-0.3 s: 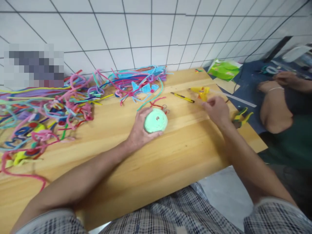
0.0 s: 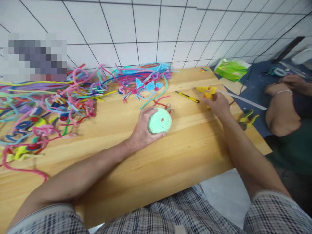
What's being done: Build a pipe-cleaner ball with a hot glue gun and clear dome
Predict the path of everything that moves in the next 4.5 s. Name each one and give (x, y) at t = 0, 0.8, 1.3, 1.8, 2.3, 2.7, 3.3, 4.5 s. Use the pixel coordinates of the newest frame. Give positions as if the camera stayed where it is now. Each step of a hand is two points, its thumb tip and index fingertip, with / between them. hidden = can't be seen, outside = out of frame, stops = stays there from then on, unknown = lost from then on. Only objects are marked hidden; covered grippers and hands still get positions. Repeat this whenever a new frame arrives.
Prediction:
yellow hot glue gun: (207, 92) (195, 95) (190, 106) stops
right hand: (203, 100)/(208, 98) (187, 107)/(197, 108) (186, 112)/(192, 114) (186, 114)/(193, 115) (185, 113)/(189, 116) (185, 114)/(188, 116) (184, 113)/(188, 114) (186, 112)/(190, 115)

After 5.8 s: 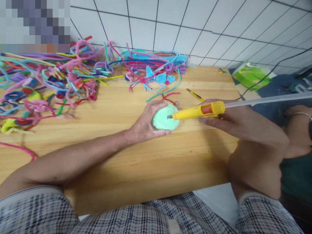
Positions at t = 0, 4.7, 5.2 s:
yellow hot glue gun: (201, 110) hidden (224, 88)

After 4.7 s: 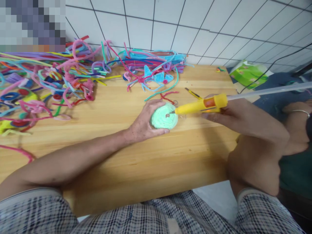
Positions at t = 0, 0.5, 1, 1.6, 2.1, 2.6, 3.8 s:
mint green pipe-cleaner ball: (164, 116) (165, 118) (163, 114) (152, 132) (153, 133) (154, 134) (153, 136)
short red pipe cleaner: hidden (178, 110) (178, 110) (171, 113) (181, 105) (172, 131) (161, 134)
left hand: (168, 133)/(167, 104) (169, 132)/(167, 105) (165, 127)/(162, 102) (155, 144)/(150, 120) (156, 145)/(152, 122) (156, 146)/(155, 122) (154, 143)/(158, 123)

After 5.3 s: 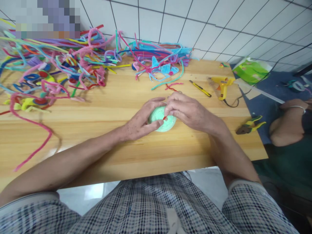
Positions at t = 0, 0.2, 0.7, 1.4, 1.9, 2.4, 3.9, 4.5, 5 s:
left hand: (162, 123)/(168, 106) (162, 123)/(168, 106) (164, 120)/(167, 106) (161, 118)/(162, 105) (160, 118)/(161, 105) (163, 119)/(165, 107) (163, 117)/(166, 106) (161, 118)/(165, 107) (160, 114)/(162, 105)
right hand: (168, 111)/(165, 117) (168, 111)/(165, 117) (170, 112)/(167, 115) (171, 119)/(166, 122) (171, 118)/(167, 121) (170, 118)/(167, 120) (169, 118)/(167, 120) stops

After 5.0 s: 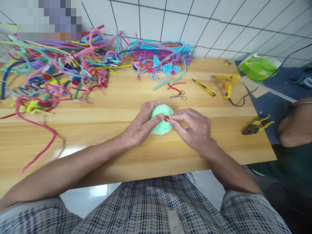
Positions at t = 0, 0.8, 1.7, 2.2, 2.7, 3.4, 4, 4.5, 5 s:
mint green pipe-cleaner ball: (162, 120) (158, 121) (158, 122) (157, 122) (159, 123) (157, 125) (158, 128) (156, 128) (159, 123)
short red pipe cleaner: (167, 118) (166, 119) (164, 121) (163, 120) (164, 120) (164, 124) (165, 127) (164, 127) (165, 122)
left hand: (163, 115)/(164, 106) (164, 118)/(165, 108) (163, 117)/(157, 108) (161, 118)/(162, 112) (159, 116)/(162, 111) (163, 121)/(164, 112) (164, 124)/(160, 114) (165, 126)/(167, 116) (164, 119)/(162, 109)
right hand: (170, 119)/(168, 121) (169, 119)/(167, 120) (167, 121)/(166, 123) (168, 121)/(165, 122) (168, 123)/(166, 125) (169, 126)/(166, 128) (169, 127)/(165, 130) (168, 128)/(165, 129) (169, 124)/(166, 125)

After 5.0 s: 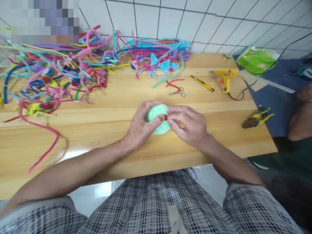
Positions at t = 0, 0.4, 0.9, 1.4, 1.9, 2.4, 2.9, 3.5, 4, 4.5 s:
right hand: (169, 120)/(166, 121) (168, 120)/(167, 122) (169, 121)/(167, 120) (169, 121)/(167, 118) (166, 123)/(166, 116) (167, 121)/(164, 115) (168, 121)/(164, 117) (169, 121)/(163, 118) (169, 119)/(162, 115) (170, 119)/(164, 115)

